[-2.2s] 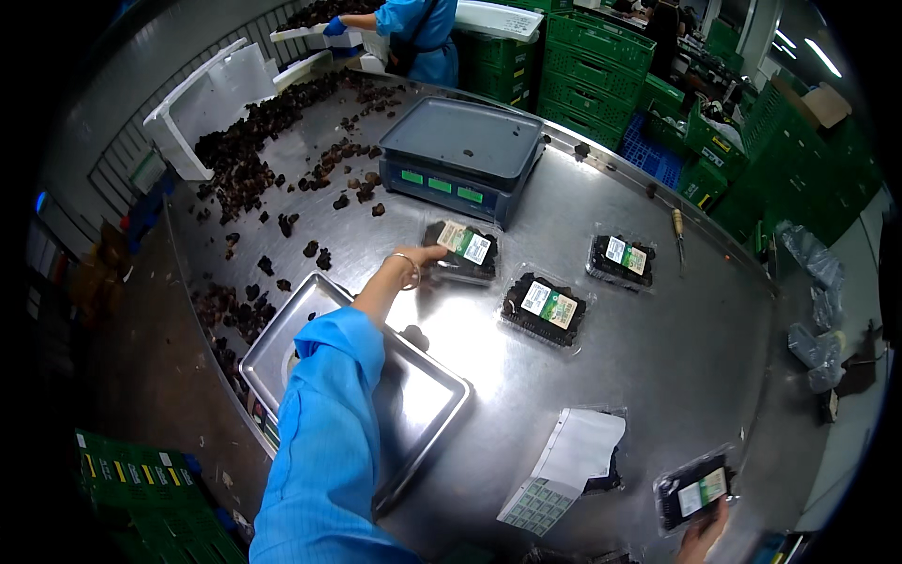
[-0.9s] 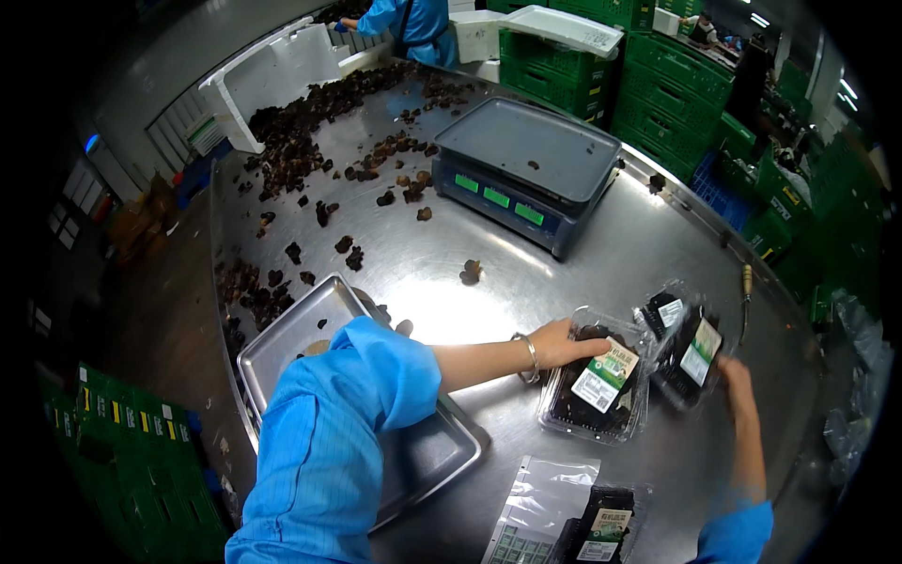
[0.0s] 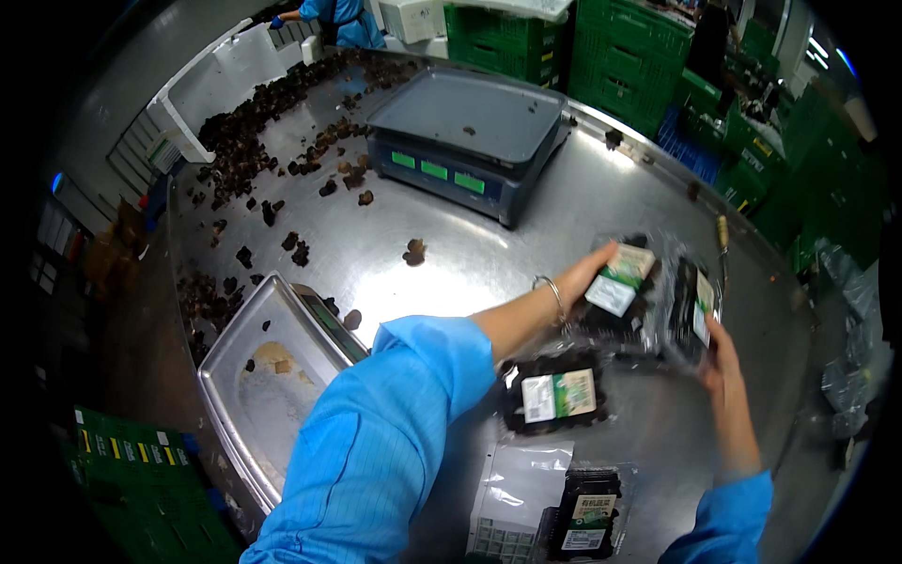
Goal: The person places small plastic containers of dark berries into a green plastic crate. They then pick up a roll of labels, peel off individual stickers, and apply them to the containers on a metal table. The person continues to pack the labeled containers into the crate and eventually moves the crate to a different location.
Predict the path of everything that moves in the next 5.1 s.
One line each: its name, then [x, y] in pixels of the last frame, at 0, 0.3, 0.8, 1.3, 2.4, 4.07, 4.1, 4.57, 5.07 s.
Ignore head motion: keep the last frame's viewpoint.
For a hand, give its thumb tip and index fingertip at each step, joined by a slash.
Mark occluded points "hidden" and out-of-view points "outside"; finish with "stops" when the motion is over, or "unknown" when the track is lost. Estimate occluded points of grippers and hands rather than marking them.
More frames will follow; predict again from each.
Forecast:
clear labeled container of dark produce: [619, 286] [739, 467] hidden hidden hidden hidden hidden hidden hidden
clear labeled container of dark produce: [691, 313] [775, 500] hidden hidden hidden hidden hidden hidden hidden
clear labeled container of dark produce: [641, 321] [743, 474] hidden hidden hidden hidden hidden hidden hidden
clear labeled container of dark produce: [555, 393] [555, 393] [555, 393] [555, 393] [555, 393] [555, 393] [555, 393] [555, 393] [645, 516]
clear labeled container of dark produce: [586, 516] [586, 516] [586, 516] hidden hidden outside outside outside outside
clear labeled container of dark produce: hidden hidden hidden hidden hidden outside outside [474, 563] [589, 448]
clear labeled container of dark produce: hidden hidden hidden hidden hidden outside outside outside [648, 542]
left hand: [617, 242]/[639, 266] [749, 367]/[752, 408] unknown
right hand: [710, 315]/[693, 312] [767, 517]/[756, 490] unknown

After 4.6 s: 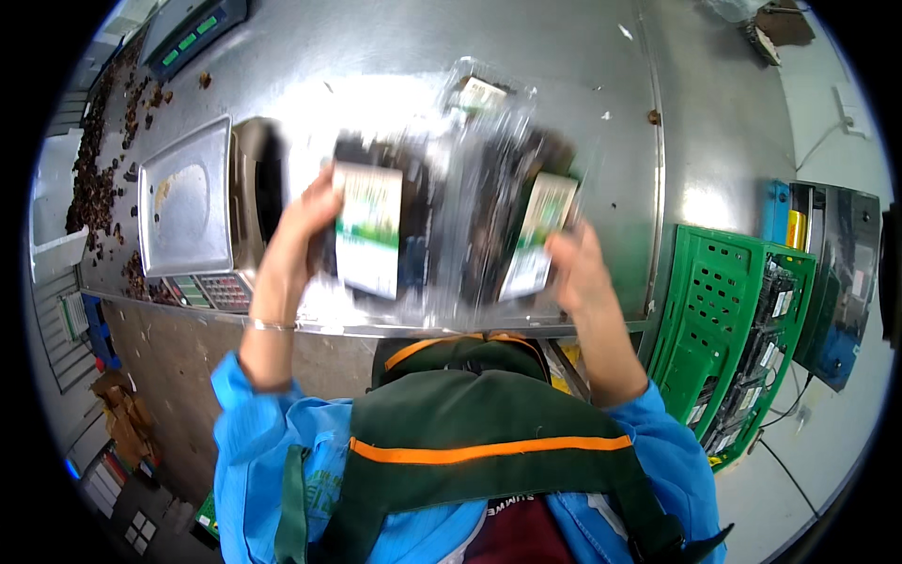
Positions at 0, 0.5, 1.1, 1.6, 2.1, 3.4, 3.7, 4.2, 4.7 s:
clear labeled container of dark produce: [482, 102] [464, 70] [661, 135] [759, 200] stops
clear labeled container of dark produce: [527, 228] [536, 104] [739, 328] [688, 405] [702, 410] stops
clear labeled container of dark produce: [374, 228] [405, 74] [752, 254] [748, 279] [731, 267] outside stops
clear labeled container of dark produce: [458, 233] [477, 90] [630, 247] [688, 338] [698, 349] [691, 411] stops
green plastic crate with yellow handles: [733, 338] [733, 338] [733, 338] [733, 338] [733, 338] [623, 481] [482, 545] [351, 562] outside
left hand: [339, 194]/[366, 171] [390, 102]/[401, 55] [778, 242]/[766, 248] [753, 258]/[781, 234] [711, 273]/[729, 250] [692, 432]/[683, 424] [606, 536]/[600, 526] outside outside
right hand: [540, 236]/[538, 197] [553, 121]/[531, 102] [738, 345]/[729, 325] [666, 419]/[692, 411] [683, 368]/[700, 356] [541, 488]/[540, 488] [420, 541]/[419, 536] [248, 491]/[249, 487] [120, 474]/[124, 467]

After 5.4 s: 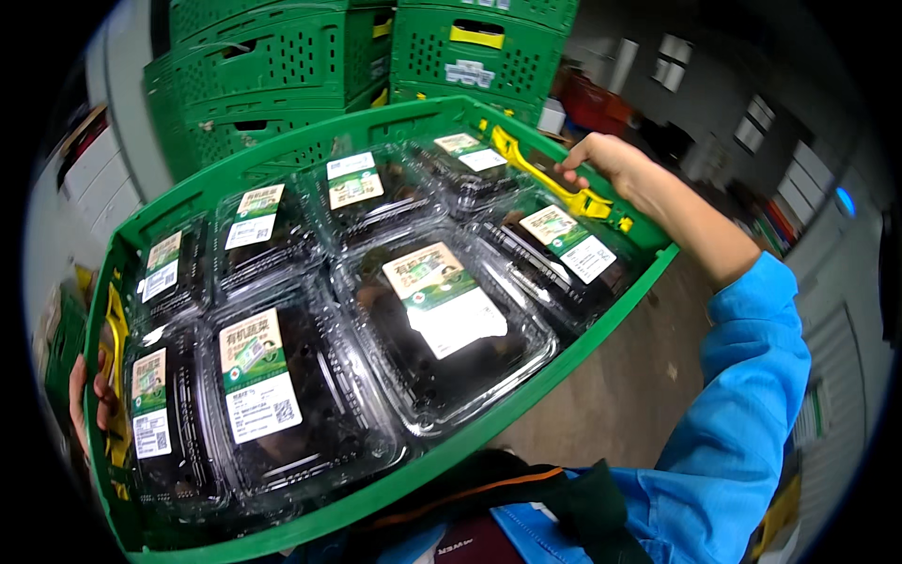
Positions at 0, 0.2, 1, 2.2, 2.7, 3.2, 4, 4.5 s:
green plastic crate with yellow handles: [345, 303] [325, 330] [397, 302] hidden hidden hidden hidden hidden
right hand: [579, 165]/[573, 165] [519, 157]/[512, 157] unknown

